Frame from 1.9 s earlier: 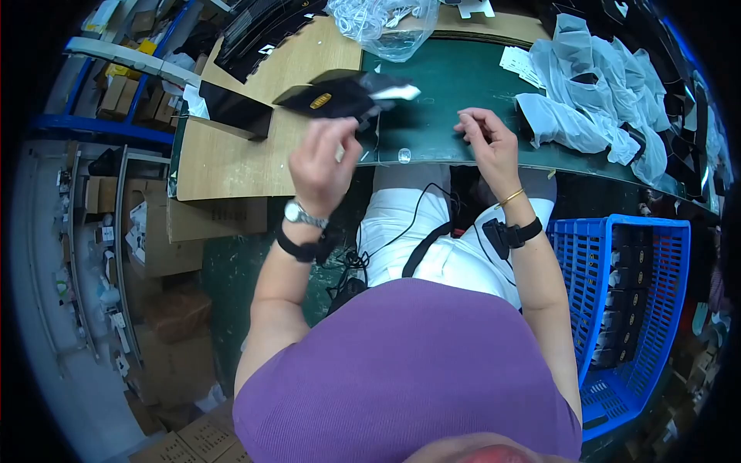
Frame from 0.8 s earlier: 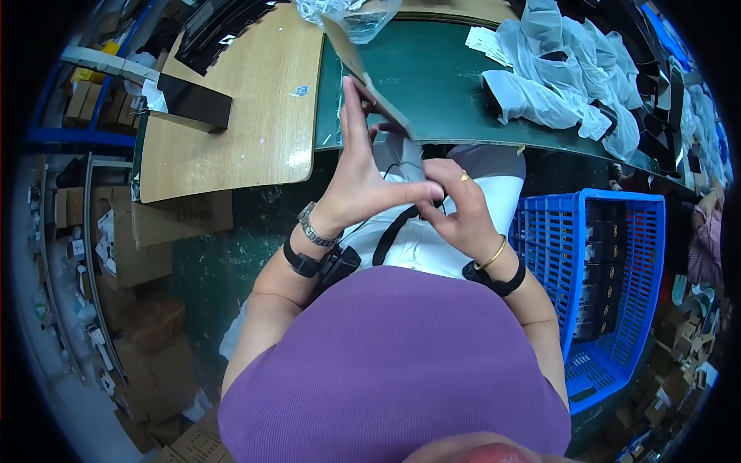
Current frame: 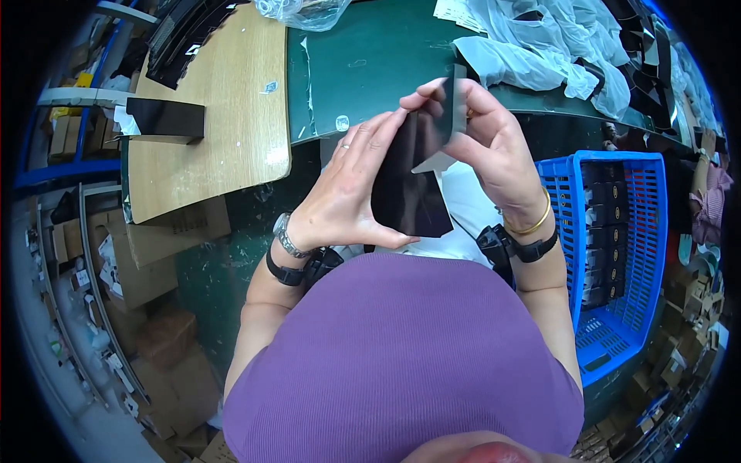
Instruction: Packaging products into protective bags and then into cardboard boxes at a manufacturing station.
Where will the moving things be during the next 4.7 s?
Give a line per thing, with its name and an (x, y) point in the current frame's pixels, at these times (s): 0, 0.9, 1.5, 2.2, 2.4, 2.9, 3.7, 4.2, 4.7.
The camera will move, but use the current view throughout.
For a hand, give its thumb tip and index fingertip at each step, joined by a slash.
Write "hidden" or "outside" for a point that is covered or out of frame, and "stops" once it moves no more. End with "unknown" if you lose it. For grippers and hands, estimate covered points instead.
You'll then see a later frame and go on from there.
black cardboard box with gold logo: (417, 171) (375, 130) (360, 171) (407, 138) (390, 142) (384, 144) (377, 142) (373, 150) (371, 140)
left hand: (406, 241)/(404, 110) (385, 142)/(353, 86) (349, 158)/(359, 119) (429, 199)/(405, 108) (416, 189)/(375, 104) (414, 189)/(362, 101) (409, 186)/(362, 106) (401, 189)/(369, 98) (403, 178)/(365, 94)
right hand: (435, 133)/(422, 84) (393, 174)/(416, 89) (405, 144)/(376, 111) (430, 110)/(423, 78) (423, 144)/(411, 92) (402, 169)/(391, 106) (408, 151)/(391, 113) (403, 172)/(379, 139) (398, 164)/(382, 137)

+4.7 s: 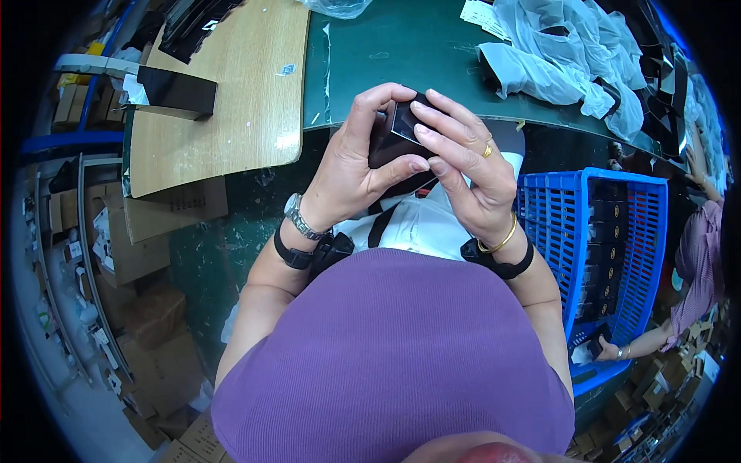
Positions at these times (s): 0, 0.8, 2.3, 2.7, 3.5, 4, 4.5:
black cardboard box with gold logo: (402, 133) (282, 24) outside stops
coiled white cable: hidden hidden hidden hidden hidden (504, 14) outside
left hand: (430, 175)/(403, 87) (246, 50)/(263, 47) outside (498, 4)/outside outside (513, 26)/(498, 4) (496, 15)/(471, 1)
right hand: (429, 161)/(417, 132) (463, 71)/(459, 54) (462, 64)/(463, 63) (451, 70)/(453, 73) (455, 69)/(458, 76) (456, 70)/(459, 73) (460, 69)/(463, 72)

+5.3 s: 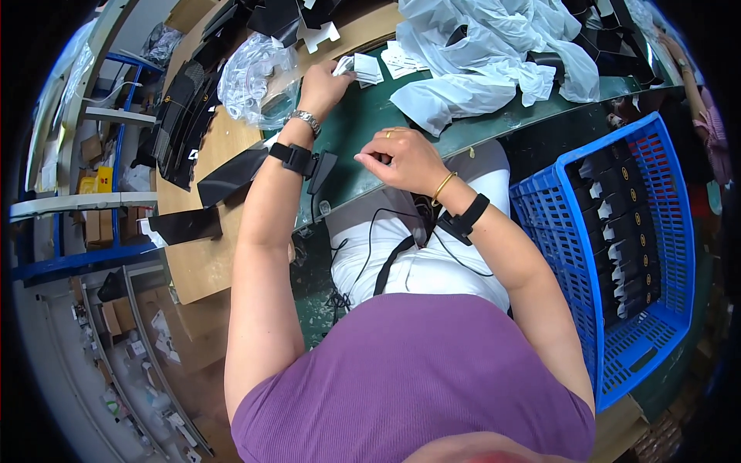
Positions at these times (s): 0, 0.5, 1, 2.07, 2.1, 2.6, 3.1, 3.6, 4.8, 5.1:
black cardboard box with gold logo: (234, 174) (234, 174) (234, 174) (234, 174) (234, 174) (234, 174) (234, 174) (234, 174) (238, 191) (241, 212)
coiled white cable: (344, 66) (349, 79) (350, 79) (322, 172) (322, 173) (311, 187) (324, 186) (340, 180) (345, 161) (342, 169)
small white paper leaflet: (368, 74) (374, 81) (362, 80) (365, 141) (364, 139) (355, 147) (356, 157) (354, 155) (340, 157) (342, 174)
left hand: (354, 76)/(346, 76) (362, 83)/(343, 74) (365, 89)/(344, 77) (337, 165)/(331, 158) (338, 166)/(331, 158) (318, 182)/(316, 171) (316, 191)/(318, 174) (342, 189)/(333, 172) (245, 200)/(227, 185) (250, 216)/(217, 196)
right hand: (363, 160)/(370, 158) (361, 151)/(364, 146) (360, 155)/(364, 149) (377, 138)/(379, 132) (376, 137)/(379, 132) (369, 146)/(366, 136) (369, 153)/(365, 145) (366, 151)/(360, 145) (361, 162)/(358, 148) (357, 169)/(354, 155)

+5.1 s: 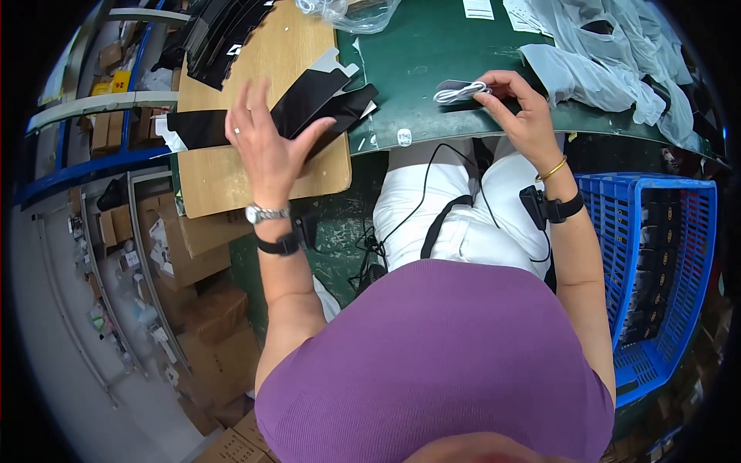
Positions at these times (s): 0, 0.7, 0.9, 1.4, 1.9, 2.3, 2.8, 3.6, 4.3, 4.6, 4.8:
black cardboard box with gold logo: (310, 111) (391, 126) (409, 113) (429, 113) (418, 91) (406, 102) (401, 98) stops
coiled white cable: (461, 91) (483, 128) (496, 109) hidden hidden hidden hidden hidden hidden hidden hidden
small white paper leaflet: (459, 97) (477, 124) (487, 108) hidden hidden hidden hidden hidden hidden hidden hidden
black product in white protective bag: (573, 76) (573, 76) (573, 76) (573, 76) (573, 76) (570, 60) (589, 70) (564, 152) (568, 177) (546, 176) (538, 180)
left hand: (317, 118)/(278, 86) (375, 154)/(373, 124) (408, 148)/(402, 112) (452, 152)/(422, 91) (447, 117)/(411, 70) (445, 123)/(414, 62) (571, 152)/(584, 107) (550, 193)/(548, 137) (542, 226)/(546, 191) (526, 208)/(531, 193) (525, 205)/(530, 197)
right hand: (480, 98)/(480, 81) (493, 139)/(492, 121) (494, 118)/(494, 100) (478, 106)/(479, 69) (537, 94)/(548, 58) (551, 81)/(552, 73) (621, 67)/(629, 65) (664, 208)/(667, 180) (648, 222)/(655, 183) (583, 181)/(576, 141) (568, 164)/(554, 142)

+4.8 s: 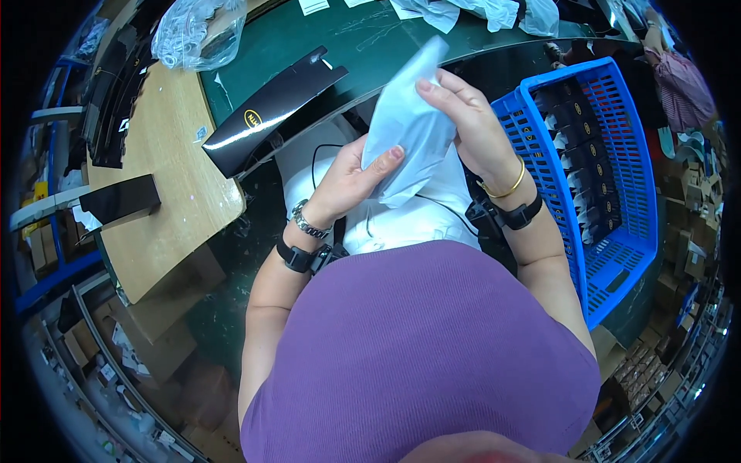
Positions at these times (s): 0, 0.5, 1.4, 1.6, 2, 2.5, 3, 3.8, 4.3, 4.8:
black product in white protective bag: (411, 130) (415, 141) (389, 147) (386, 138) (389, 139) (393, 133) (396, 166) (395, 183) (388, 188) (389, 181)
left hand: (397, 152)/(405, 146) (423, 171)/(407, 106) (338, 124)/(335, 93) (320, 124)/(327, 111) (302, 124)/(314, 109) (310, 133)/(319, 118) (334, 142)/(344, 129) (365, 162)/(358, 150) (353, 153)/(361, 139) (350, 130)/(365, 120)
right hand: (419, 90)/(403, 81) (428, 72)/(412, 96) (405, 125)/(378, 131) (400, 144)/(391, 124) (441, 116)/(411, 103) (412, 163)/(411, 112) (398, 210)/(380, 137) (417, 170)/(365, 156) (412, 178)/(363, 167) (405, 186)/(366, 158)

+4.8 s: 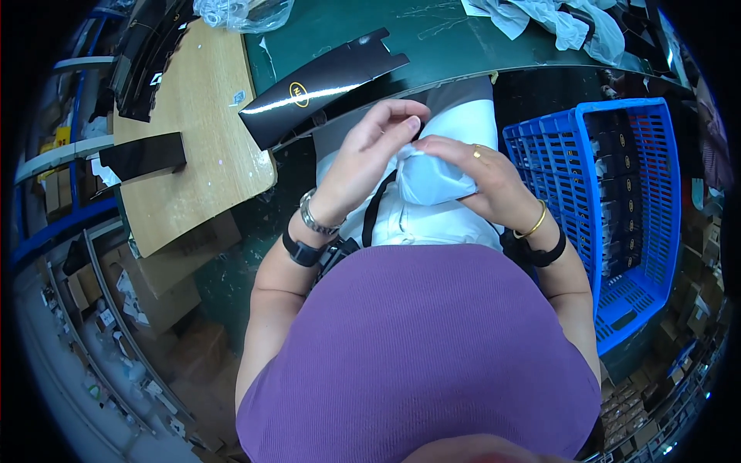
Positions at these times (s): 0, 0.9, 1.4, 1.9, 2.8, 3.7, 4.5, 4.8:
black cardboard box with gold logo: (316, 89) (359, 67) (353, 75) (352, 103) hidden (368, 122) (375, 148) (384, 150)
black product in white protective bag: (435, 176) (486, 128) (492, 126) (497, 127) (506, 138) (520, 115) (468, 161) (465, 160)
left hand: (411, 120)/(426, 112) (368, 94)/(334, 49) (350, 105)/(320, 58) (356, 145)/(324, 87) unknown
right hand: (453, 185)/(422, 151) (486, 143)/(478, 93) (491, 145)/(491, 94) (498, 152)/(493, 91) (507, 161)/(498, 102) (513, 146)/(518, 73) (480, 198)/(447, 125) (473, 195)/(440, 130)

